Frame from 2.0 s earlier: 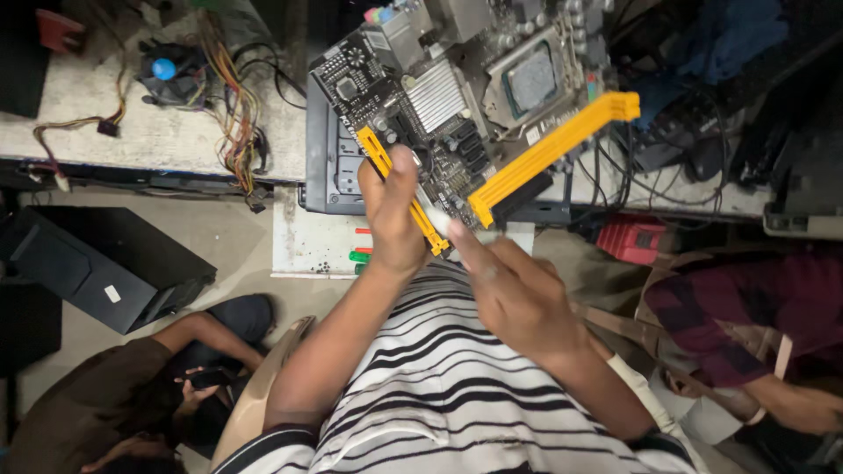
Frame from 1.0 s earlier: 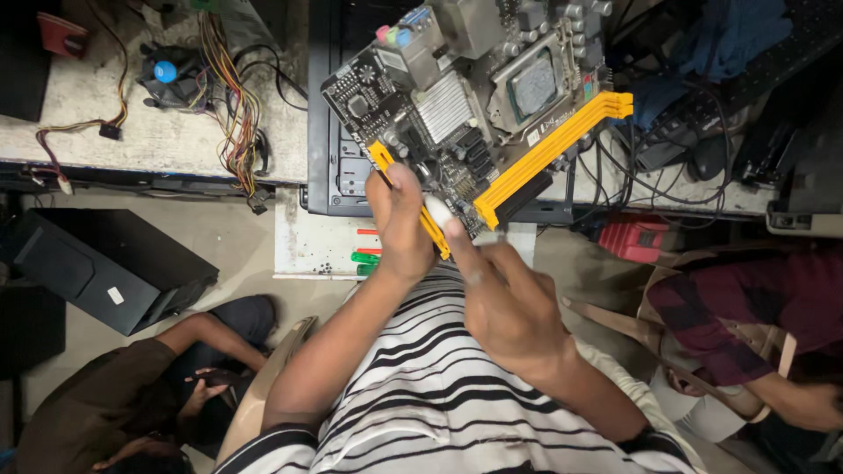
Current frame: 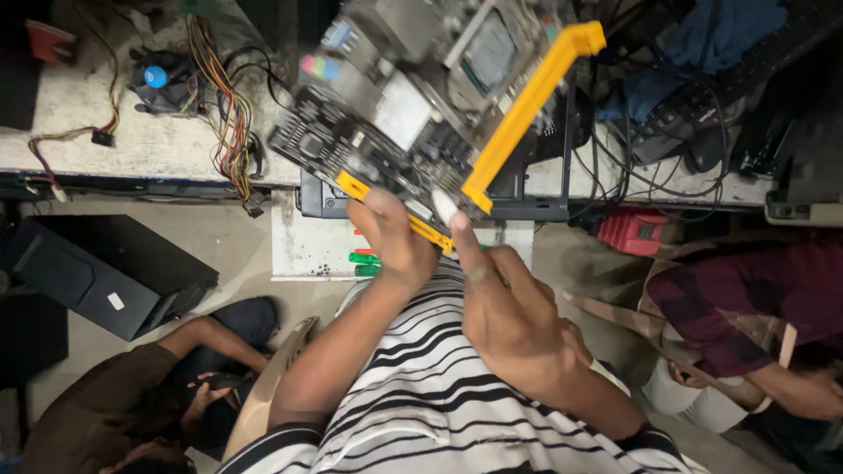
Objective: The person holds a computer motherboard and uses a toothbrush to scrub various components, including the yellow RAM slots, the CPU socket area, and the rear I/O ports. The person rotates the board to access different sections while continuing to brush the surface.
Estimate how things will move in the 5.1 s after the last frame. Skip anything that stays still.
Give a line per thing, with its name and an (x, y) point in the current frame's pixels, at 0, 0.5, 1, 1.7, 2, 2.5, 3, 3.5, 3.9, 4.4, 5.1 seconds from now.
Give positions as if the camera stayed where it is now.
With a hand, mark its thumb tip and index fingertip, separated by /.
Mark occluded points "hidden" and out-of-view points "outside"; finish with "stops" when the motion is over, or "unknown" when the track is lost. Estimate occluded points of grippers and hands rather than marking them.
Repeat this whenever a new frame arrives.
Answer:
motherboard with yellow slots: (441, 100) (449, 106) (463, 112) (458, 109) (448, 99) (458, 108) (451, 106) (406, 79) (407, 74) (419, 81) (416, 79)
white and blue toothbrush: (450, 213) (453, 211) (471, 216) (455, 202) (455, 215) (450, 190) (442, 187) (456, 212) (453, 215) (496, 249) (440, 236)
left hand: (386, 195)/(400, 215) (386, 200)/(399, 201) (406, 206)/(410, 199) (420, 211)/(412, 200) (388, 202)/(391, 187) (397, 208)/(411, 206) (387, 206)/(399, 207) (338, 198)/(375, 196) (346, 181)/(355, 163) (352, 173)/(348, 136) (327, 175)/(361, 154)
right hand: (472, 270)/(458, 217) (484, 269)/(462, 216) (493, 272)/(479, 220) (477, 257)/(464, 206) (478, 278)/(470, 226) (475, 253)/(462, 206) (470, 252)/(456, 202) (484, 266)/(468, 222) (487, 269)/(457, 225) (493, 259)/(468, 228) (470, 280)/(450, 237)

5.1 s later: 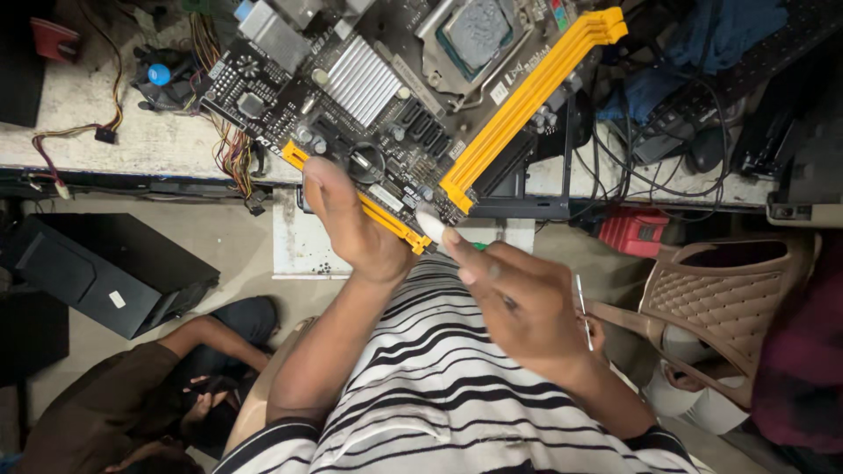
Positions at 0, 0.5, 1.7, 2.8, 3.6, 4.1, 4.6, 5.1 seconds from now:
motherboard with yellow slots: (414, 76) (427, 77) (423, 85) (475, 119) (449, 104) (428, 95) (455, 105) (464, 113)
white and blue toothbrush: (440, 233) (448, 239) (447, 240) (416, 215) (463, 271) (471, 267) (436, 232) (440, 229)
left hand: (326, 174)/(359, 153) (361, 187)/(345, 158) (361, 193)/(358, 164) (375, 209)/(416, 200) (327, 178)/(372, 133) (304, 173)/(354, 122) (349, 182)/(399, 158) (360, 182)/(394, 168)
right hand: (471, 278)/(450, 235) (477, 281)/(456, 240) (474, 279)/(454, 244) (470, 283)/(433, 227) (486, 291)/(466, 242) (507, 304)/(478, 261) (485, 286)/(455, 236) (479, 275)/(459, 229)

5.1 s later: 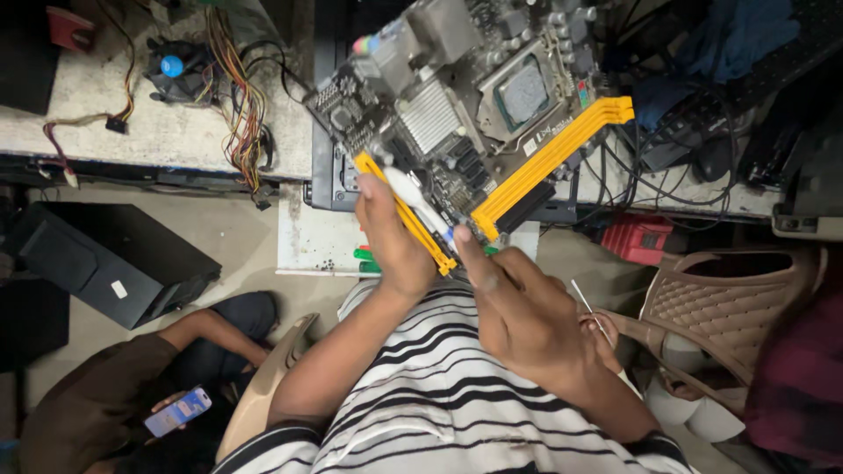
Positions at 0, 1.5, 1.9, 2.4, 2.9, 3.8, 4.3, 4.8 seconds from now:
motherboard with yellow slots: (470, 116) (473, 116) (472, 111) (447, 93) (475, 113) (461, 103) (412, 78) (410, 71)
white and blue toothbrush: (445, 232) (442, 232) (452, 241) (457, 252) (458, 255) (462, 260) (474, 267) (483, 266)
left hand: (365, 183)/(399, 170) (371, 187)/(419, 176) (371, 178)/(410, 159) (340, 167)/(392, 154) (371, 176)/(419, 161) (390, 159)/(410, 171) (344, 145)/(361, 131) (341, 155)/(352, 125)
right hand: (482, 278)/(465, 233) (482, 286)/(459, 232) (499, 296)/(469, 242) (500, 297)/(467, 246) (497, 309)/(471, 253) (498, 308)/(474, 261) (505, 305)/(485, 266) (510, 300)/(494, 265)

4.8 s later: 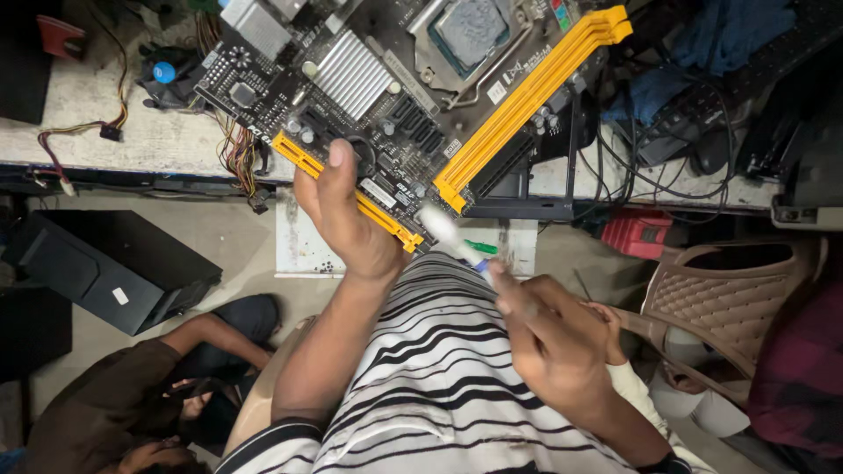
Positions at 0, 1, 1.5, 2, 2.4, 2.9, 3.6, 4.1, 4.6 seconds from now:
motherboard with yellow slots: (408, 68) (418, 72) (413, 71) (420, 71) (419, 73) (399, 68) (414, 73) (431, 74) (449, 81)
white and blue toothbrush: (483, 266) (475, 264) (473, 245) (467, 242) (470, 266) (495, 278) (489, 274) (536, 277) (562, 259)
left hand: (339, 154)/(350, 124) (350, 154)/(357, 127) (345, 153)/(351, 132) (353, 174)/(367, 175) (325, 172)/(360, 165) (271, 133)/(323, 97) (267, 108)/(323, 58) (284, 88)/(340, 53) (330, 86)/(371, 83)
right hand: (511, 301)/(494, 266) (493, 293)/(478, 255) (509, 280)/(491, 245) (491, 279)/(474, 243) (497, 295)/(484, 261) (519, 302)/(508, 270) (516, 285)/(504, 260) (544, 271)/(542, 248) (591, 252)/(585, 224)

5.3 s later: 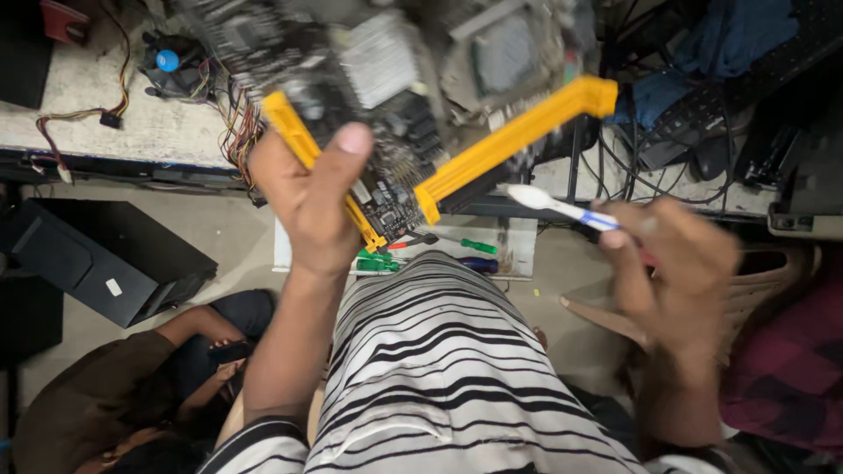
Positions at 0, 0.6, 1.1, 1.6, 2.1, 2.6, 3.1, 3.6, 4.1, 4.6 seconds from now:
motherboard with yellow slots: (435, 71) (483, 95) (482, 94) (455, 76) (439, 63) (448, 61) (453, 83) (504, 90) (495, 83) (433, 57)
white and blue toothbrush: (590, 219) (603, 206) (587, 206) (572, 225) (616, 174) (612, 185) (702, 167) (682, 149) (681, 136) (514, 235)
left hand: (352, 131)/(354, 129) (403, 141)/(413, 119) (393, 143)/(409, 118) (370, 144)/(378, 123) (346, 148)/(348, 121) (356, 138)/(362, 122) (354, 115)/(365, 99) (340, 221)/(424, 160) (486, 205)/(486, 182) (478, 183)/(477, 153)
right hand: (611, 222)/(605, 207) (635, 213)/(638, 197) (620, 212)/(628, 193) (578, 231)/(578, 218) (614, 203)/(615, 208) (610, 214)/(611, 217) (715, 202)/(633, 186) (647, 181)/(593, 168) (696, 178)/(625, 154) (517, 247)/(513, 233)

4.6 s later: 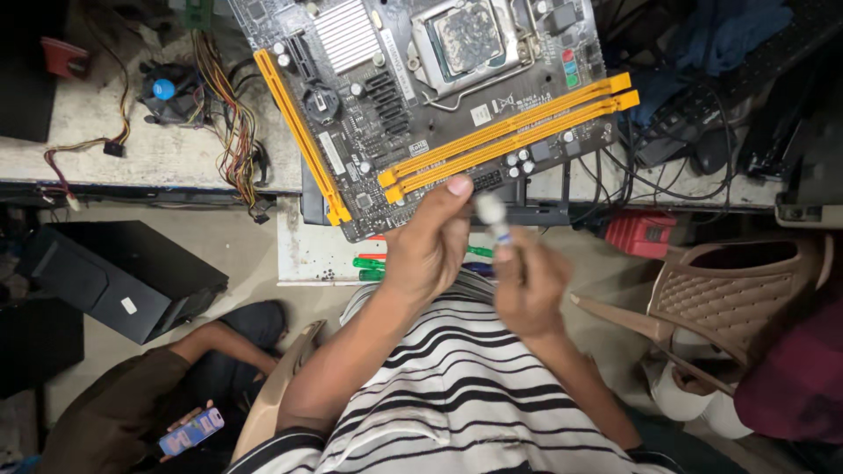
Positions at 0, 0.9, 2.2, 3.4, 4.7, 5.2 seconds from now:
motherboard with yellow slots: (408, 68) (383, 72) (377, 89) (369, 88) (359, 100) (352, 99)
white and blue toothbrush: (502, 237) (549, 215) (574, 223) (578, 226) (549, 216) (569, 220)
left hand: (461, 188)/(458, 159) (450, 193)/(436, 148) (447, 221)/(448, 192) (443, 213)/(439, 183) (448, 218)/(444, 195) (439, 220)/(434, 193)
right hand: (505, 248)/(501, 234) (545, 223)/(542, 222) (578, 232)/(570, 210) (579, 228)/(574, 214) (545, 230)/(550, 226) (568, 226)/(559, 224)

